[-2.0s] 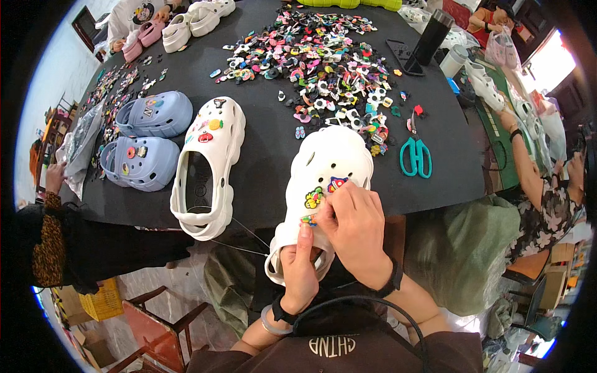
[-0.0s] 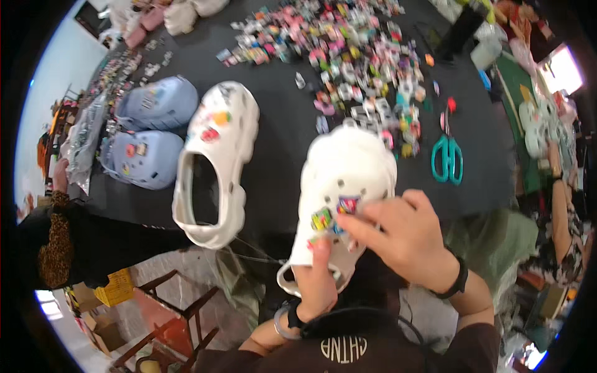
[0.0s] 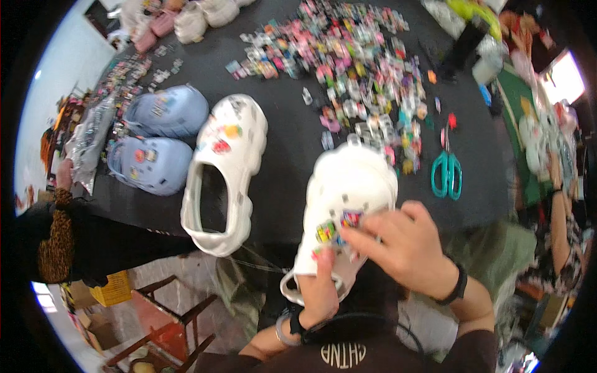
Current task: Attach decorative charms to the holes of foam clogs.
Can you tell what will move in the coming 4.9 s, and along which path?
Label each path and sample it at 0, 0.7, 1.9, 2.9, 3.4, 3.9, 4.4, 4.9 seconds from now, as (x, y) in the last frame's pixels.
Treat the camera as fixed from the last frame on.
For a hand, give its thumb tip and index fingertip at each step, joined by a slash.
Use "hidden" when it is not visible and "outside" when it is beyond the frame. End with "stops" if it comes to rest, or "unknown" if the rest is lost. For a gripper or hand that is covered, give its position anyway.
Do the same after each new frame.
white clog with dolphin charm: (343, 214) (337, 222) (386, 205) (382, 203) (386, 216) (411, 198) (407, 199) (420, 188)
white clog with pineapple charm: (225, 171) (225, 171) (225, 171) (261, 190) (295, 191) (322, 186) (337, 185) (358, 196)
blue dolphin charm: (340, 240) (347, 231) (392, 194) (399, 192) (389, 182) (418, 158) (423, 164) (435, 169)
left hand: (324, 252)/(323, 234) (332, 237)/(340, 237) (389, 292)/(381, 242) (244, 259)/(215, 231) (279, 274)/(267, 241) (287, 254)/(286, 231) (339, 264)/(306, 220) (360, 297)/(334, 260)
right hand: (366, 252)/(350, 234) (348, 241)/(360, 223) (372, 257)/(399, 221) (373, 261)/(403, 219) (401, 262)/(414, 218) (445, 227)/(443, 206) (385, 246)/(401, 213) (387, 252)/(407, 217)

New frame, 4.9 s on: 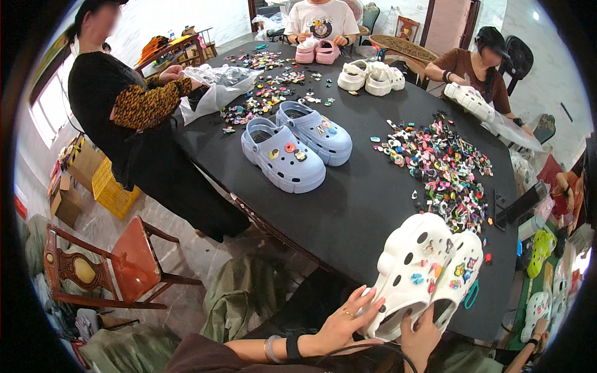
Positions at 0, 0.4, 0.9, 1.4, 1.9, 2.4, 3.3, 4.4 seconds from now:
white clog with dolphin charm: (455, 280) (454, 278) (481, 289) (533, 325) (516, 320) stops
white clog with pineapple charm: (409, 272) (383, 280) (418, 281) (526, 302) (522, 287) stops
blue clog with donut charm: (284, 157) (284, 157) (275, 151) (301, 176) (390, 236) (410, 248) (405, 247) (436, 267)
blue clog with letter N charm: (314, 132) (314, 132) (314, 132) (314, 132) (314, 132) (314, 132) (322, 184) (385, 248)
left hand: (380, 338)/(384, 300) (310, 248)/(317, 229) (279, 140)/(265, 119) (285, 159)/(282, 156) (383, 228)/(381, 227) (391, 244)/(395, 216) (304, 217)/(299, 213) (374, 324)/(387, 314)
right hand: (406, 320)/(431, 301) (406, 322)/(426, 304) (442, 334)/(451, 311) (528, 329)/(529, 323) (516, 311)/(521, 307) (467, 313)/(469, 305) (362, 285)/(381, 268) (473, 303)/(472, 298)

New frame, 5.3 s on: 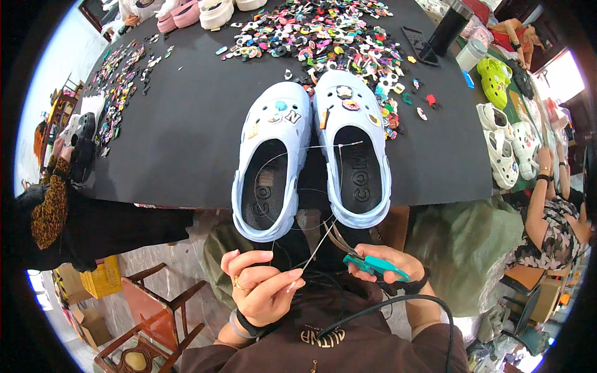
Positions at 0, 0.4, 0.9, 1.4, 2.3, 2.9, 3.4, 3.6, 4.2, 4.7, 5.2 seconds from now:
blue clog with donut charm: (352, 145) (352, 145) (352, 145) (352, 145) (352, 145) (352, 145) (352, 145) (352, 145) (352, 145) (351, 148) (289, 177)
blue clog with letter N charm: (271, 159) (271, 159) (271, 159) (271, 159) (271, 159) (271, 159) (271, 159) (271, 159) (271, 159) (272, 158) (231, 126)
teal scissors: (366, 261) (361, 260) (446, 157) (435, 154) stops
thin clear plastic tie: (315, 252) (304, 269) (243, 295) (256, 274) hidden hidden hidden hidden hidden hidden hidden
left hand: (304, 280)/(300, 275) (301, 277)/(296, 275) outside (235, 356)/(245, 352) outside outside outside outside (229, 210)/(196, 182) (246, 199)/(239, 171) (191, 156)/(184, 132)
right hand: (389, 280)/(351, 266) (361, 284)/(351, 267) (438, 183)/(451, 164) (294, 298)/(277, 284) (384, 255)/(393, 244) (372, 237)/(376, 228) (362, 241)/(364, 232) (361, 243)/(363, 233) (417, 198)/(413, 195) (365, 166)/(383, 128) (303, 230)/(335, 186)

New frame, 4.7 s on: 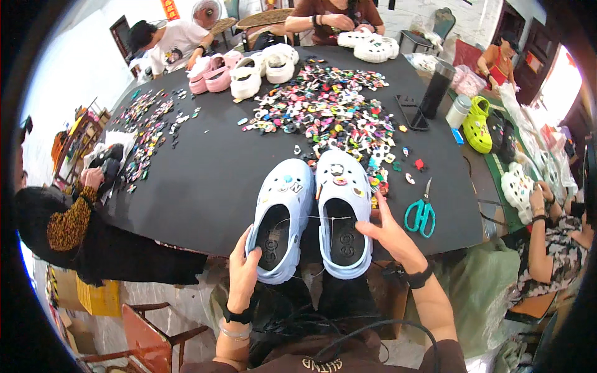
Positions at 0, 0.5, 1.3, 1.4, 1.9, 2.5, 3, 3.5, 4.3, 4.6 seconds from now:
blue clog with donut charm: (344, 211) (294, 233) (292, 244) (285, 246) (280, 238) (280, 251) (282, 246) (282, 241) (281, 242) (281, 246)
blue clog with letter N charm: (282, 218) (250, 190) (253, 181) stops
pink charm with black back: hidden hidden hidden hidden hidden (363, 222) (342, 266) (306, 267) hidden hidden
left hand: (258, 250)/(254, 227) (218, 209)/(212, 190) (288, 274)/(286, 263) (275, 277)/(281, 265) (291, 247)/(279, 228) (296, 276)/(290, 270) (297, 251)/(289, 255) (304, 248)/(298, 246) (302, 268)/(296, 247) (302, 272)/(296, 259)
right hand: (356, 225)/(374, 193) (303, 274)/(333, 243) (377, 193)/(373, 182) (377, 191)/(373, 179) (363, 192)/(365, 184) (362, 227)/(366, 216) (336, 277)/(345, 261) (302, 275)/(308, 266) (308, 268)/(305, 258) (313, 276)/(306, 265)

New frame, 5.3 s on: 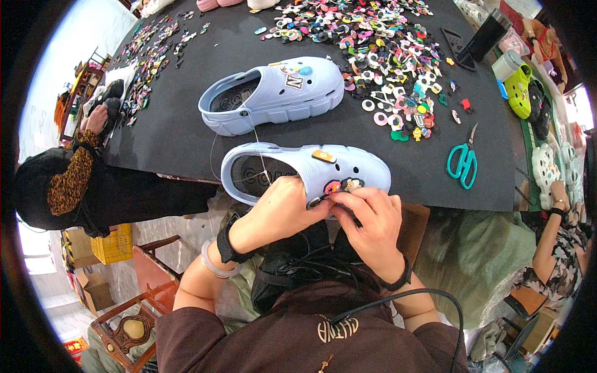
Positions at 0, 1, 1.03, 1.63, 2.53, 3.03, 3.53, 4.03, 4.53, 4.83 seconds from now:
blue clog with donut charm: (306, 174) (306, 180) (306, 180) (306, 185) (306, 190) (306, 187) (302, 187) (302, 187) (305, 190) (321, 186)
left hand: (329, 204)/(325, 191) (333, 211)/(330, 193) (334, 210)/(330, 193) (321, 218)/(315, 202) (327, 228)/(324, 210) (326, 227)/(320, 196) (326, 224)/(321, 201) (324, 221)/(319, 201) (327, 223)/(319, 199) (319, 203)/(313, 177)
right hand: (337, 209)/(336, 196) (334, 223)/(338, 202) (335, 223)/(338, 201) (333, 227)/(343, 219) (338, 231)/(343, 228) (332, 225)/(363, 187) (329, 220)/(336, 178) (330, 218)/(336, 176) (331, 225)/(369, 171) (341, 230)/(396, 173)

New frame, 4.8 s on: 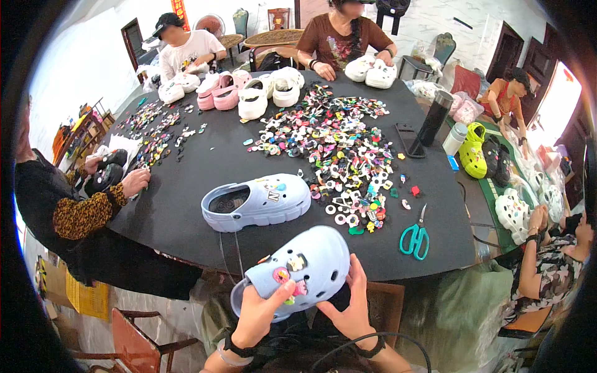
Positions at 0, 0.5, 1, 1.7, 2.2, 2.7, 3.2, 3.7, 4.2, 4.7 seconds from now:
blue clog with donut charm: (294, 272) (309, 264) (305, 268) (308, 269) (314, 271) (312, 272) (312, 273) (322, 294) (343, 295) (343, 295)
blue clog with letter N charm: (257, 202) (257, 202) (257, 202) (262, 240) (264, 250) (265, 250) (258, 244) (274, 254) (287, 270) (285, 269)
pink charm with black back: (300, 288) (331, 259) (329, 260) (333, 260) (337, 277) (336, 283) hidden hidden hidden hidden
left hand: (292, 282)/(287, 266) (315, 289)/(312, 264) (226, 248)/(218, 226) (264, 284)/(258, 274) (280, 299)/(268, 288) (276, 309)/(267, 283) (273, 261)/(272, 247) (284, 281)/(285, 276) (304, 310)/(304, 300) (306, 299)/(303, 291)
right hand: (312, 305)/(352, 259) (321, 293)/(352, 257) (320, 293)/(349, 258) (326, 293)/(351, 257) (329, 302)/(354, 267) (308, 313)/(318, 282) (309, 311)/(315, 286) (314, 326)/(318, 311) (312, 309)/(314, 309) (308, 291)/(310, 307)

